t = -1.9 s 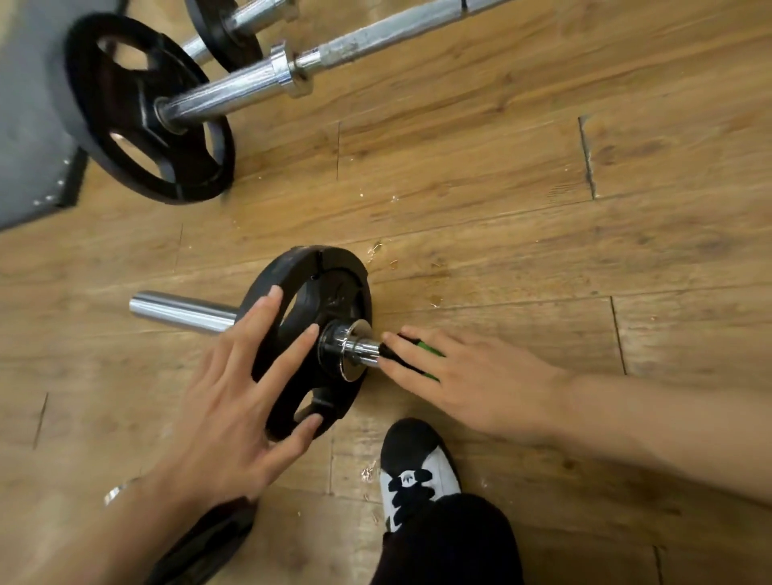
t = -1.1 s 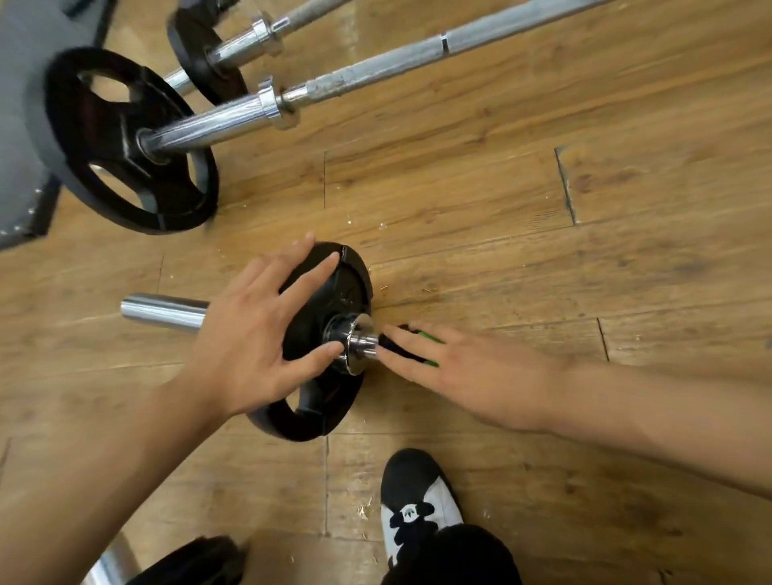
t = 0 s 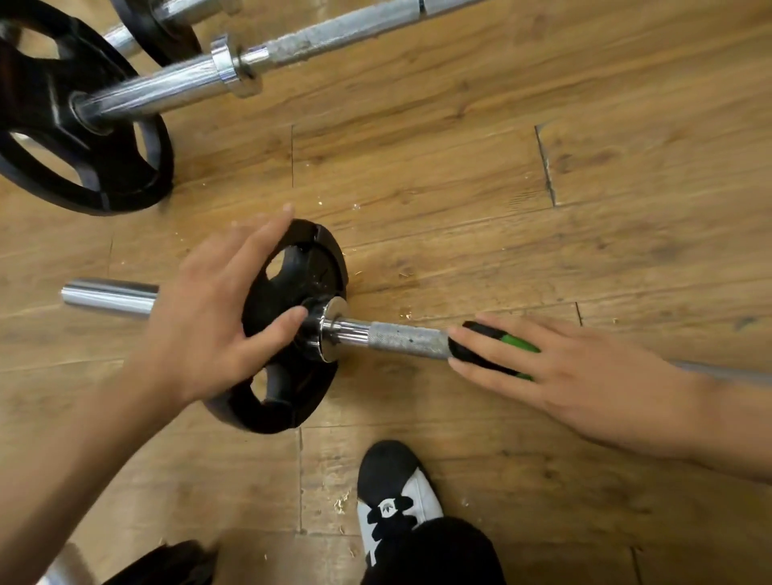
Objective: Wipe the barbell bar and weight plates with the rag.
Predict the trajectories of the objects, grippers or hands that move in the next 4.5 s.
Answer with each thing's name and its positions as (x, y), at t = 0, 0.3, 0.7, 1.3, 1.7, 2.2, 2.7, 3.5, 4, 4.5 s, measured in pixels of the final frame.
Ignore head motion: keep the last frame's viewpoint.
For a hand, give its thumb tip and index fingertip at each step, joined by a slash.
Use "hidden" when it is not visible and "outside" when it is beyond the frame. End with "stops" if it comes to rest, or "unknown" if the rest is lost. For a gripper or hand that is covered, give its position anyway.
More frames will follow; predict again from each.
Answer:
green and black rag: (495, 349) (426, 261) (396, 207) (425, 188) (415, 170) (420, 162) (422, 187) (500, 326) (380, 368) (570, 400)
steel barbell with small black plate: (316, 328) (325, 257) (332, 200) (339, 172) (340, 159) (346, 153) (344, 168) (324, 313) (318, 360) (326, 366)
left hand: (302, 303)/(287, 209) (310, 249)/(289, 171) (328, 162)/(292, 85) (330, 156)/(282, 79) (336, 133)/(290, 59) (340, 116)/(299, 43) (340, 161)/(285, 78) (299, 325)/(276, 229) (292, 402)/(271, 301) (319, 364)/(311, 279)
right hand: (540, 369)/(458, 349) (462, 282)/(393, 255) (426, 235)/(368, 210) (456, 201)/(400, 205) (449, 180)/(395, 169) (457, 192)/(405, 172) (470, 189)/(413, 162) (547, 350)/(465, 333) (435, 383)/(347, 348) (583, 426)/(524, 370)

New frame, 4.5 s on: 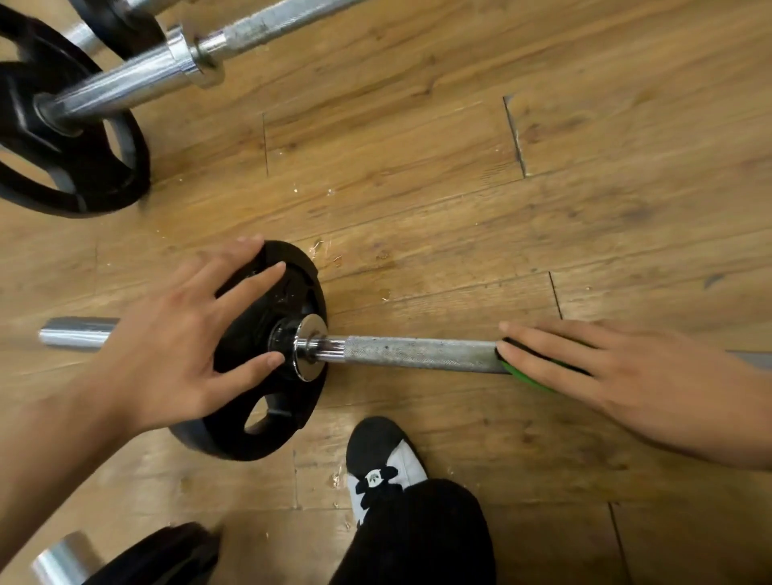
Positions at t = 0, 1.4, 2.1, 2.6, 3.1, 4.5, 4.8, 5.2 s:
green and black rag: (537, 365) (462, 391) (366, 247) (347, 208) (291, 190) (297, 214) (327, 210) (328, 174)
steel barbell with small black plate: (296, 347) (283, 382) (297, 240) (287, 196) (264, 224) (267, 228) (261, 230) (264, 189)
left hand: (285, 345)/(278, 265) (276, 397)/(277, 316) (283, 294)/(248, 207) (285, 195)/(251, 112) (266, 241)/(242, 171) (252, 223)/(230, 169) (247, 242)/(230, 180) (251, 153)/(227, 82)
right hand: (552, 390)/(490, 339) (523, 387)/(425, 352) (413, 265)/(332, 215) (335, 187)/(329, 129) (290, 196)/(303, 166) (307, 205)/(314, 150) (302, 264)/(298, 211) (305, 228)/(306, 180)

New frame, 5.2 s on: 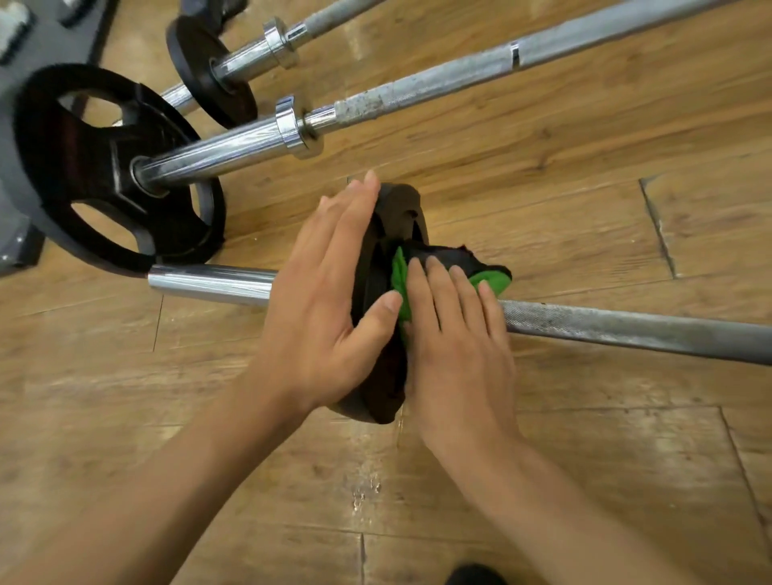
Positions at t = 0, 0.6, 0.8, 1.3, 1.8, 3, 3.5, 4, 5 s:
green and black rag: (449, 273) (416, 235) (422, 207) (412, 269) (391, 399) (411, 295) (432, 215) (415, 269) (439, 408)
steel barbell with small black plate: (384, 296) (400, 245) (401, 235) (392, 275) (371, 437) (387, 329) (407, 236) (392, 287) (377, 463)
left hand: (394, 272)/(364, 181) (430, 258)/(381, 156) (428, 211)/(383, 120) (420, 302)/(368, 206) (401, 437)/(374, 320) (396, 335)/(324, 249) (427, 203)/(388, 137) (426, 343)/(361, 246) (402, 435)/(360, 325)
right hand: (416, 333)/(420, 276) (419, 258)/(425, 239) (432, 197)/(434, 209) (419, 269)/(419, 263) (407, 367)/(404, 384) (409, 314)/(426, 277) (441, 210)/(443, 209) (426, 251)/(438, 259) (415, 474)/(420, 414)

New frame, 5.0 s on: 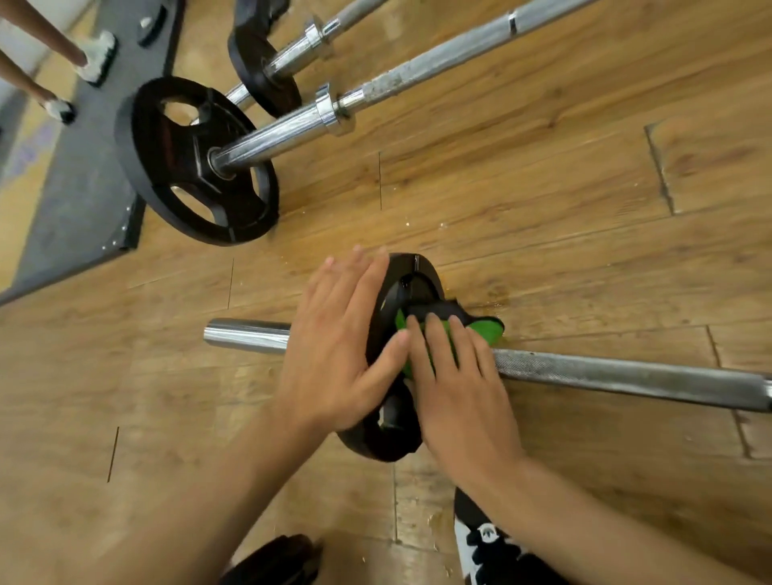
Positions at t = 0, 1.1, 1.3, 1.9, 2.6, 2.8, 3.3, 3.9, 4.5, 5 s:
green and black rag: (446, 323) (449, 173) (439, 188) (423, 274) (432, 239) (463, 255) (419, 303) (432, 351) (407, 399) (426, 370)
steel barbell with small black plate: (393, 352) (426, 199) (420, 206) (403, 299) (406, 268) (400, 276) (391, 329) (387, 378) (384, 410) (389, 392)
left hand: (403, 312)/(377, 248) (417, 169)/(395, 115) (412, 190)/(389, 133) (416, 288)/(389, 214) (426, 237)/(401, 175) (428, 250)/(397, 188) (413, 302)/(382, 235) (416, 401)/(373, 305) (403, 455)/(357, 357) (412, 416)/(369, 315)
right hand: (425, 369)/(432, 331) (461, 165)/(465, 185) (454, 174)/(458, 191) (429, 305)/(437, 287) (431, 237)/(435, 242) (419, 313)/(430, 275) (414, 303)/(430, 278) (406, 391)/(422, 366) (412, 421)/(422, 371) (430, 417)/(422, 359)

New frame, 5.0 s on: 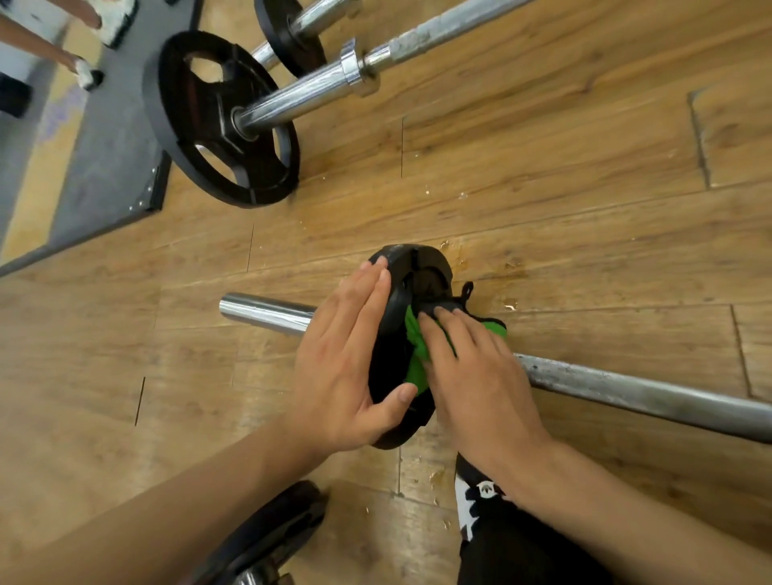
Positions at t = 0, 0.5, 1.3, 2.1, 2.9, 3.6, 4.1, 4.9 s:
green and black rag: (437, 332) (457, 251) (373, 154) (370, 239) (384, 256) (366, 260) (346, 267) (363, 273)
steel barbell with small black plate: (399, 345) (439, 294) (357, 263) (384, 269) (373, 272) (381, 279) (372, 288) (370, 292)
left hand: (420, 364)/(384, 270) (440, 249)/(415, 200) (286, 169)/(323, 164) (367, 248)/(371, 207) (362, 243)/(371, 236) (369, 254)/(370, 221) (342, 254)/(335, 244) (360, 265)/(358, 257)
right hand: (438, 377)/(434, 321) (456, 270)/(462, 226) (369, 171)/(377, 115) (356, 237)/(376, 208) (360, 231)/(372, 176) (355, 212)/(377, 162) (350, 237)/(363, 195) (344, 249)/(363, 202)

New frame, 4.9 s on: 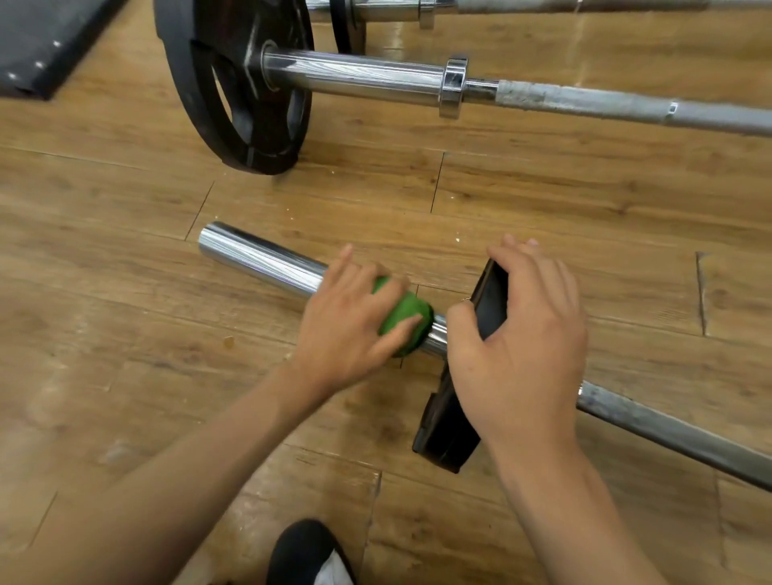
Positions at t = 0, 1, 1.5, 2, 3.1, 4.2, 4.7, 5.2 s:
green and black rag: (404, 314) (402, 355) (390, 372) (413, 398) (374, 417) (418, 300) (387, 268) (430, 336)
steel barbell with small black plate: (468, 359) (469, 396) (460, 410) (450, 436) (446, 459) (487, 327) (487, 322) (467, 371)
left hand: (414, 307)/(393, 289) (405, 345)/(386, 339) (392, 349)/(378, 344) (419, 369)/(401, 365) (372, 391)/(355, 375) (416, 309)/(401, 263) (385, 252)/(367, 252) (433, 342)/(423, 323)
right hand: (473, 303)/(488, 248) (462, 288)/(484, 270) (456, 323)/(474, 296) (440, 353)/(469, 304) (447, 374)/(455, 296) (494, 251)/(505, 232) (492, 234)/(508, 194) (470, 269)/(477, 272)

